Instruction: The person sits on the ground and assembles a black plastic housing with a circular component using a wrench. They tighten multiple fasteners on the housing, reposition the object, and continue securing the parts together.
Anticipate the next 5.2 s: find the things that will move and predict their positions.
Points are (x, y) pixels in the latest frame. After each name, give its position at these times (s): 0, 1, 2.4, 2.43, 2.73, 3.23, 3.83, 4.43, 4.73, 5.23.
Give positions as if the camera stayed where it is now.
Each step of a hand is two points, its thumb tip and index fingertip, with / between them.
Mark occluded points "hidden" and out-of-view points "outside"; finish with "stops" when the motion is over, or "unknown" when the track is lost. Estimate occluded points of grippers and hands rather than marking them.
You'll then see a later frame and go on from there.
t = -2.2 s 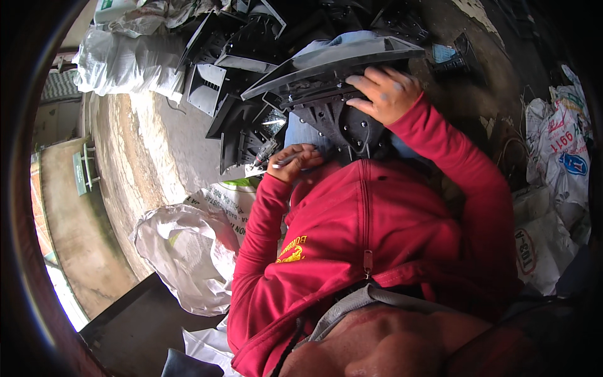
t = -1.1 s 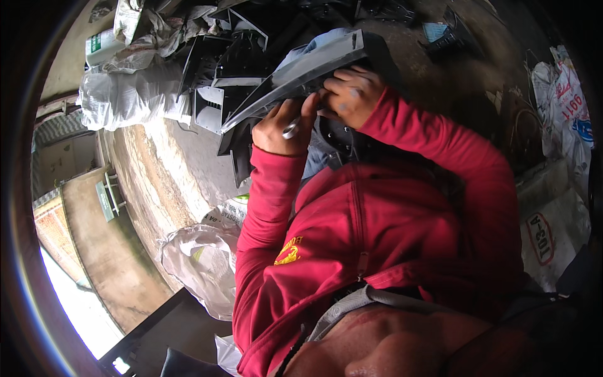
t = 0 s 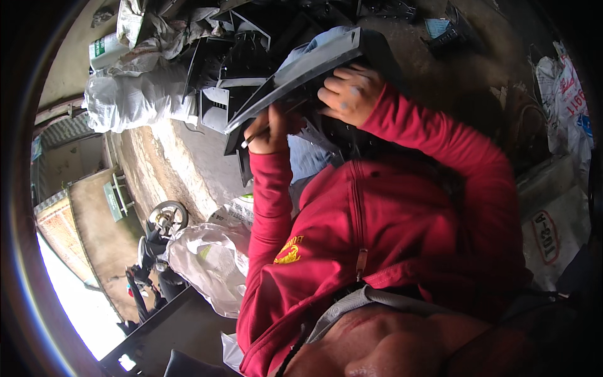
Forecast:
silver combination wrench: (265, 130) (285, 124) (260, 149) (263, 143) (284, 124) (258, 131) (276, 122) (262, 133) (267, 128) (259, 133)
left hand: (279, 104)/(292, 107) (299, 102)/(292, 107) (268, 116)/(279, 119) (272, 113)/(282, 116) (299, 99)/(294, 109) (278, 112)/(274, 107) (295, 112)/(295, 103) (279, 113)/(289, 105) (291, 112)/(291, 104) (269, 116)/(280, 106)

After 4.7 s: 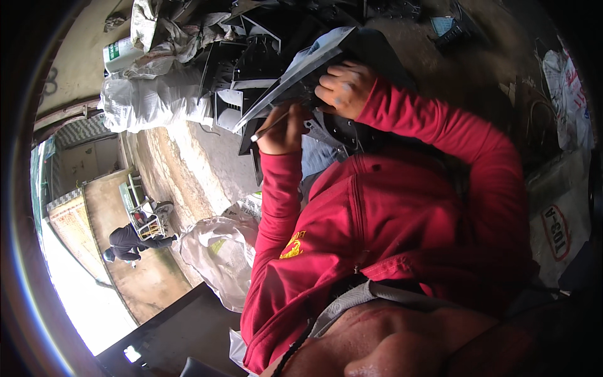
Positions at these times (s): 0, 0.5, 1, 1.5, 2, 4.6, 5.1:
silver combination wrench: (274, 124) (268, 129) (305, 117) (303, 127) (267, 134) (280, 123) (320, 114)
left hand: (296, 109)/(297, 102) (277, 114)/(287, 105) (313, 103)/(310, 99) (315, 110)/(311, 102) (281, 111)/(293, 102) (297, 107)/(306, 99) (318, 102)/(312, 95)

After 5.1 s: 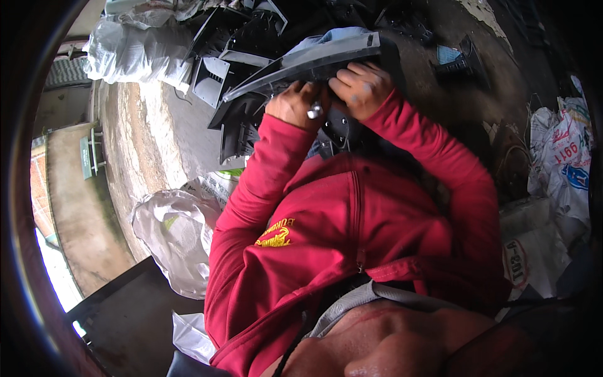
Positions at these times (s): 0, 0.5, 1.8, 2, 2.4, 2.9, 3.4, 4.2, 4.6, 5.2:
silver combination wrench: (316, 104) (284, 114) (257, 106) (293, 112) (270, 100) (323, 103) (283, 113) (272, 115) (326, 103) (268, 111)
left hand: (318, 92)/(314, 83) (305, 96)/(306, 88) (280, 92)/(291, 88) (310, 94)/(310, 92) (285, 88)/(298, 86) (321, 96)/(317, 88) (305, 95)/(305, 93) (297, 97)/(298, 91) (321, 99)/(322, 85) (289, 96)/(298, 91)

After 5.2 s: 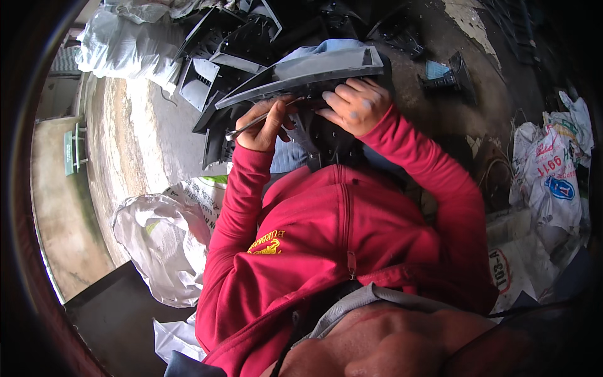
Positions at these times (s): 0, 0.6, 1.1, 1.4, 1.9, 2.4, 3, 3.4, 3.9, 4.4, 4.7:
black plastic horn-shaped housing: (313, 98) (312, 101) (314, 106) (314, 100) (315, 105) (316, 109) (314, 103) (304, 110) (318, 45) (340, 92) (332, 89)
silver combination wrench: (261, 119) (286, 115) (262, 120) (310, 127) (275, 121) (265, 131) (271, 127) (215, 126) (262, 50) (252, 69) (206, 96)
left hand: (284, 105)/(292, 101) (306, 105)/(310, 100) (290, 103)/(297, 100) (314, 110)/(314, 101) (297, 105)/(305, 101) (291, 109)/(305, 107) (288, 112)/(305, 111) (211, 113)/(228, 102) (271, 46)/(282, 44) (284, 63)/(274, 59) (242, 76)/(240, 61)
right hand: (326, 111)/(337, 105) (328, 110)/(331, 99) (326, 111)/(336, 103) (327, 110)/(337, 104) (326, 112)/(337, 107) (333, 119)/(333, 101) (332, 120)/(333, 102) (270, 90)/(277, 77) (397, 3)/outside (403, 65)/(398, 65) (451, 81)/(431, 70)

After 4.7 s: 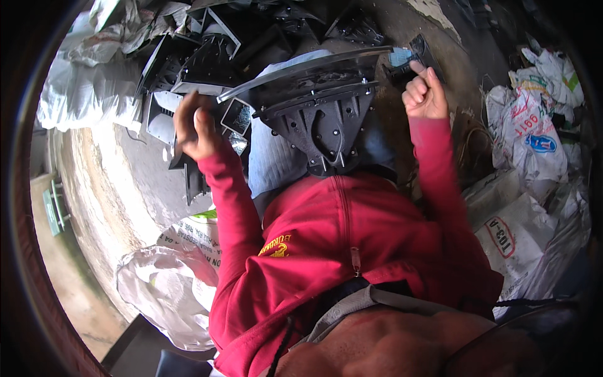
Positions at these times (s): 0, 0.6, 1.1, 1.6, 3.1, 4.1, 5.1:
black plastic horn-shaped housing: (317, 106) (317, 106) (310, 107) (304, 112) (308, 118) (308, 118) (305, 113)
silver combination wrench: (181, 137) (343, 151) (266, 106) (268, 117) (295, 136) (279, 113) (292, 152)
left hand: (215, 108)/(209, 91) (338, 146)/(343, 130) (273, 115)/(274, 101) (275, 120)/(272, 105) (281, 137)/(296, 133) (249, 142)/(277, 105) (291, 147)/(293, 140)
right hand: (426, 71)/(404, 63) (362, 93)/(325, 92) (315, 113)/(312, 94) (312, 120)/(308, 101) (331, 131)/(320, 125) (295, 141)/(289, 148) (342, 104)/(344, 87)

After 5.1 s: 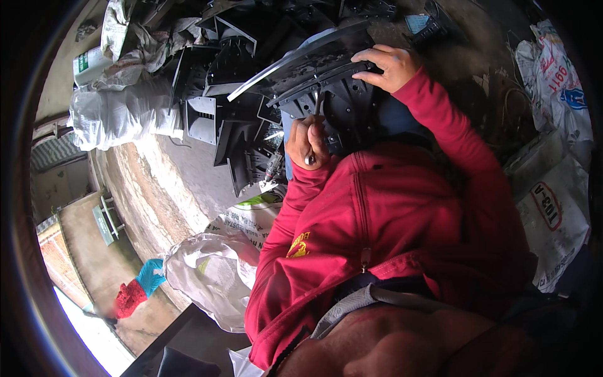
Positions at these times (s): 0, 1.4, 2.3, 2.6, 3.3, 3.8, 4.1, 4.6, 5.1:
silver combination wrench: (315, 129) (291, 101) (313, 124) (298, 95) (288, 118) (349, 129) (287, 102) (314, 87) (307, 118)
left hand: (311, 124)/(316, 118) (307, 82)/(310, 94) (316, 96)/(318, 104) (312, 80)/(314, 89) (312, 103)/(319, 109) (354, 130)/(352, 116) (300, 95)/(291, 93) (314, 91)/(302, 72) (310, 111)/(309, 87)
right hand: (356, 75)/(354, 58) (352, 80)/(350, 64) (354, 83)/(350, 67) (357, 82)/(355, 68) (361, 92)/(355, 71) (353, 85)/(327, 92) (343, 94)/(331, 69) (332, 102)/(329, 84) (332, 101)/(323, 84)

